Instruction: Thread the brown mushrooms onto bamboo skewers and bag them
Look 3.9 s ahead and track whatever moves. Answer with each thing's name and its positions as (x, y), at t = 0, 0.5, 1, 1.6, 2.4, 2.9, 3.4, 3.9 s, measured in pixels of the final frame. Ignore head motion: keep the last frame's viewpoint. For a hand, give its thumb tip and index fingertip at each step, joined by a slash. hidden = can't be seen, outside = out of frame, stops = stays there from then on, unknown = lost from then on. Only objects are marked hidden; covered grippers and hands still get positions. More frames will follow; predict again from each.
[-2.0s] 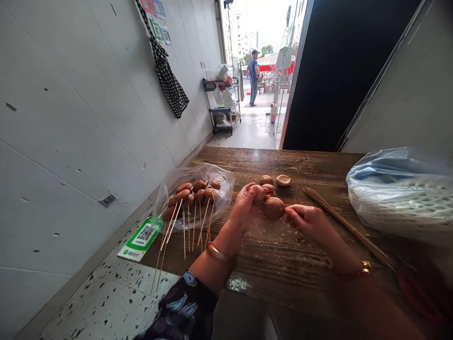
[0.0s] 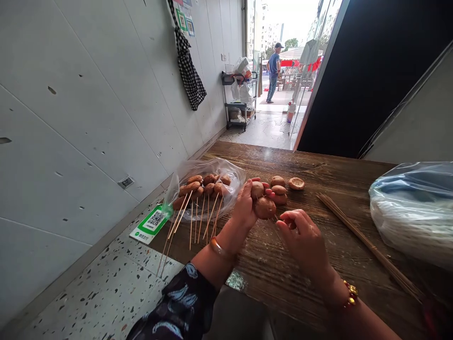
large brown mushroom: (265, 208) (266, 208) (265, 210) (268, 209) (270, 211) (269, 211) (263, 218) (278, 207)
small brown mushroom: (257, 190) (258, 191) (256, 191) (259, 191) (262, 190) (261, 190) (241, 181) (254, 186)
pair of bamboo skewers: (282, 236) (283, 237) (284, 239) (285, 238) (288, 250) (287, 249) (283, 248) (292, 244)
left hand: (253, 179)/(258, 180) (252, 179)/(259, 180) (253, 180)/(257, 180) (262, 183)/(259, 181) (263, 184)/(264, 180) (263, 183)/(262, 180) (244, 177)/(242, 176) (251, 179)/(254, 176)
right hand: (279, 222)/(280, 222) (275, 227)/(273, 223) (276, 229)/(270, 225) (279, 226)/(275, 225) (276, 222)/(272, 229) (275, 224)/(272, 234) (268, 230)/(272, 244) (280, 220)/(283, 235)

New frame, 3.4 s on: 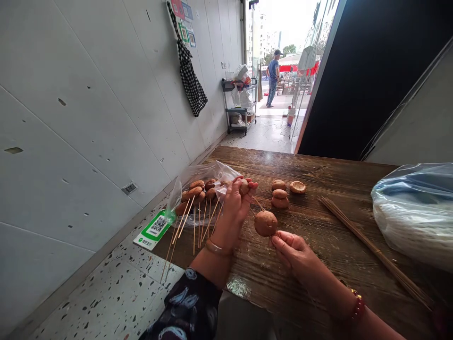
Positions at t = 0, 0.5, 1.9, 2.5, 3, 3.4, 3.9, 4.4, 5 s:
large brown mushroom: (265, 223) (280, 212) (269, 221) (270, 219) stops
small brown mushroom: (243, 186) (257, 191) (253, 190) (255, 190) (258, 190) stops
pair of bamboo skewers: (286, 253) (295, 249) (284, 255) (284, 254) (286, 254) (286, 254) (286, 254) (285, 254) (290, 254)
left hand: (246, 182)/(244, 181) (253, 184)/(256, 181) (248, 184)/(252, 181) (250, 184)/(253, 181) (254, 186)/(255, 182) (252, 184)/(255, 181) (252, 185)/(255, 181) (252, 184)/(255, 180) (256, 186)/(257, 183)
right hand: (271, 235)/(275, 250) (283, 225)/(286, 240) (273, 233)/(274, 248) (273, 231)/(275, 247) stops

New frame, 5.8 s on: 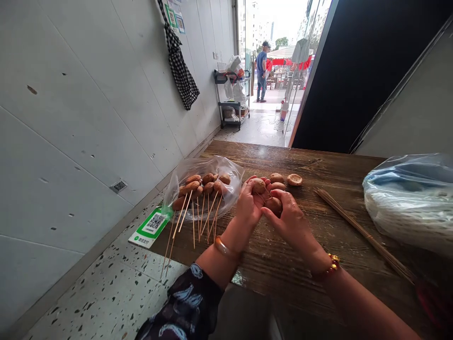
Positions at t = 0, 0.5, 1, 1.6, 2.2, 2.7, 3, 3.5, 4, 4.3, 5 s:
large brown mushroom: (273, 206) (280, 202) (282, 205) (286, 203) (286, 203) (285, 202) (283, 203) (281, 209) (272, 207) stops
small brown mushroom: (258, 186) (265, 186) (261, 184) (265, 184) (266, 185) (269, 187) (271, 189) (267, 187) (257, 186) stops
pair of bamboo skewers: hidden hidden hidden hidden hidden hidden hidden hidden (294, 230) (282, 240) (287, 239)
left hand: (256, 181)/(255, 178) (260, 182)/(263, 177) (256, 180)/(258, 176) (259, 180)/(262, 175) (261, 181)/(263, 175) (265, 184)/(267, 178) (267, 186)/(270, 180) (264, 184)/(266, 178) (253, 179)/(259, 177) stops
right hand: (264, 208)/(271, 194) (273, 202)/(276, 195) (273, 205)/(278, 195) (279, 202)/(280, 198) (279, 201)/(281, 199) (279, 202)/(279, 199) (278, 202)/(278, 198) (280, 202)/(277, 193) (284, 217)/(281, 223) (276, 221)/(276, 234) (276, 220)/(276, 234)

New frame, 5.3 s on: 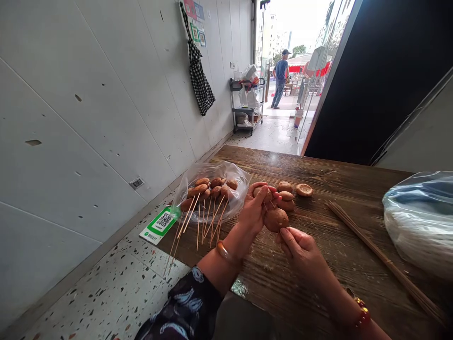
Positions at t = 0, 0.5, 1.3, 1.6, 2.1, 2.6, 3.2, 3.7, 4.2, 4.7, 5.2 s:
left hand: (267, 187)/(265, 185) (261, 184)/(267, 186) (263, 187)/(271, 188) (259, 182)/(268, 183) (268, 188)/(270, 190) (272, 190)/(273, 193) (273, 192)/(272, 193) (275, 191)/(273, 193) (260, 185)/(270, 186) (275, 192)/(271, 188) (264, 185)/(269, 188)

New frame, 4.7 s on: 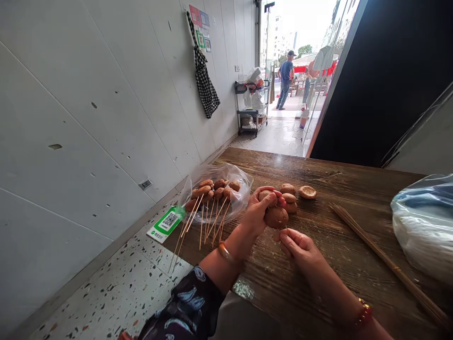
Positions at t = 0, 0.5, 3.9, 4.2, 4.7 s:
large brown mushroom: (276, 217) (274, 216) (216, 190) stops
small brown mushroom: (267, 197) (268, 199) (220, 180) stops
pair of bamboo skewers: (287, 247) (288, 248) (207, 221) stops
bundle of bamboo skewers: (387, 261) (387, 261) (337, 210) (322, 218) (315, 224)
left hand: (276, 194)/(273, 190) (265, 186)/(270, 189) (275, 198)/(278, 201) (277, 197)/(280, 200) (285, 203)/(284, 208)
right hand: (279, 232)/(278, 244) (279, 232)/(281, 242) (329, 210)/(334, 206) (311, 214)/(315, 216) (304, 222)/(310, 225)

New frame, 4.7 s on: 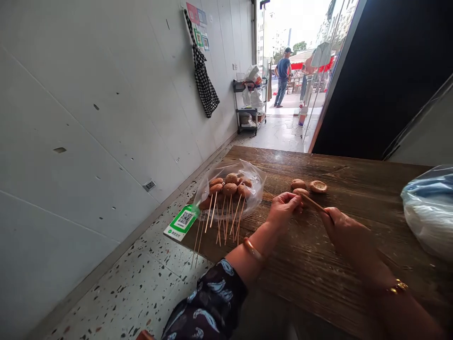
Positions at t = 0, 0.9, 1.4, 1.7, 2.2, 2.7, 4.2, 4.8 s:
bundle of bamboo skewers: (331, 215) (333, 215) (333, 215) (333, 215) (344, 213) (338, 213) (394, 237) (399, 242)
single bamboo skewer: hidden hidden hidden hidden (311, 201) (312, 204) (284, 201) (300, 201)
single bamboo skewer: hidden hidden hidden hidden hidden hidden (299, 196) (309, 206)
left hand: (304, 196)/(301, 201) (304, 196)/(303, 202) (304, 195)/(301, 201) (305, 197)/(301, 203) (293, 190)/(290, 195) (298, 192)/(288, 193) (281, 182)/(277, 189) (297, 190)/(296, 194)
right hand: (322, 214)/(325, 217) (324, 210)/(324, 214) (322, 209)/(324, 215) (322, 210)/(324, 214) (332, 208)/(334, 213) (327, 209)/(330, 214) (379, 205)/(373, 202) (316, 213)/(308, 210)

